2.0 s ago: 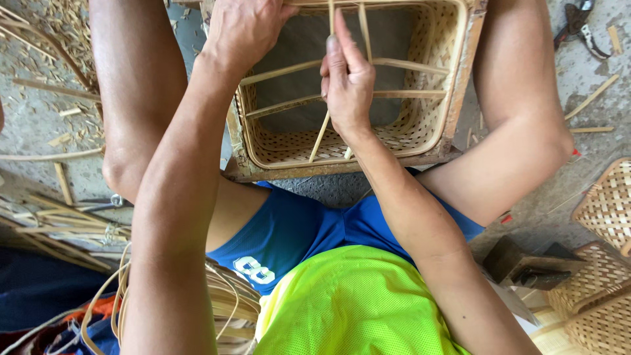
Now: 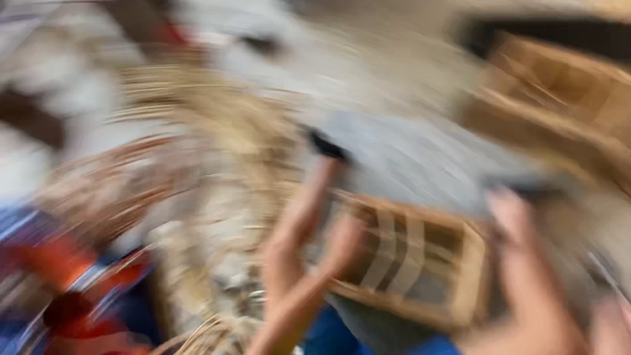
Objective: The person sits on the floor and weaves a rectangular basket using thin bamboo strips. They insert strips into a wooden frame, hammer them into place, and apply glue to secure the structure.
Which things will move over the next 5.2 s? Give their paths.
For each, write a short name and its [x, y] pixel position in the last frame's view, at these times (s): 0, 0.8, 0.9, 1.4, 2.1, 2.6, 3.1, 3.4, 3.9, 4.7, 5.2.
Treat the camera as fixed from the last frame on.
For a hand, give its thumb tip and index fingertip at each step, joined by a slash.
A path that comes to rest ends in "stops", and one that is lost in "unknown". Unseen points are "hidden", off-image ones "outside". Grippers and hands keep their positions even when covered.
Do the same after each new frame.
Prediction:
thin bamboo strip: hidden outside outside [442, 266] [402, 260] [400, 264] [398, 262] [400, 282] [424, 268] stops
rusty metal hammering bar: hidden outside outside outside outside outside outside outside outside outside [302, 334]
woven basket in wooden frame: [406, 258] [406, 258] [406, 258] [406, 258] [406, 258] [406, 258] [406, 258] [406, 258] [406, 258] [371, 251] [367, 251]
left hand: [435, 221]/[423, 194] [568, 214]/[570, 172] [501, 220]/[508, 184] [378, 347]/[384, 316] [389, 315]/[381, 320] [388, 315]/[380, 318] [388, 315]/[380, 318] [380, 327]/[374, 333] [336, 294]/[339, 291] [313, 253]/[310, 248] [315, 257]/[307, 238]

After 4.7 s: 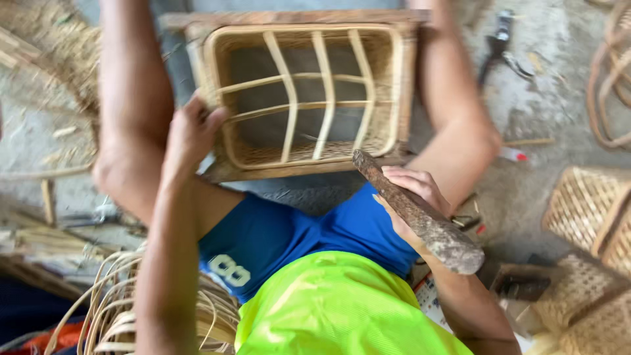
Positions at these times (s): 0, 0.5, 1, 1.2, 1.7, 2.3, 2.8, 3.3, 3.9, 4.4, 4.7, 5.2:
rusty metal hammering bar: [419, 212] [251, 222] [202, 4] outside outside outside [477, 197] [477, 197] hidden hidden hidden hidden
small glue bottle with red cap: [512, 155] [512, 155] [512, 155] [512, 155] [512, 155] [512, 155] [512, 155] [517, 171] [572, 172] [354, 173] [324, 187] [323, 177]
woven basket in wooden frame: [304, 97] [334, 94] [331, 101] [329, 101] [315, 116] [291, 119] [283, 98] [291, 130] [319, 143] [350, 91] [362, 87] [371, 81]
left hand: [223, 115]/[217, 109] [227, 119]/[206, 94] [217, 112]/[203, 96] [215, 113]/[203, 95] [218, 115]/[215, 101] [215, 116]/[212, 104] [230, 89]/[226, 114] [498, 78]/[516, 19] [287, 1]/outside [253, 142]/[232, 109] [256, 144]/[240, 119] [259, 138]/[242, 114]
right hand: [372, 187]/[390, 172] [243, 218]/[226, 199] [198, 44]/[200, 33] [237, 30]/[246, 25] [295, 14]/outside [405, 21]/[413, 11] [475, 202]/[487, 204] [495, 175]/[499, 178] [568, 162]/[577, 164] [352, 181]/[358, 158] [325, 189]/[327, 173] [321, 182]/[327, 167]

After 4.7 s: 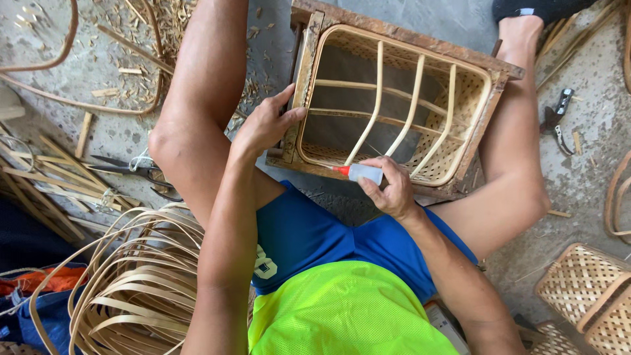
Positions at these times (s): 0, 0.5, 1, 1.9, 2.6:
small glue bottle with red cap: [362, 174] [367, 167] [376, 170] [403, 178] [427, 183]
woven basket in wooden frame: [391, 106] [396, 100] [389, 98] [383, 95] [378, 97]
left hand: [305, 113]/[292, 85] [312, 107]/[297, 81] [306, 104]/[293, 77] [303, 100]/[300, 71] [297, 101]/[296, 78]
right hand: [360, 177]/[365, 163] [360, 169]/[367, 158] [368, 170]/[378, 160] [401, 174]/[410, 164] [424, 180]/[436, 170]

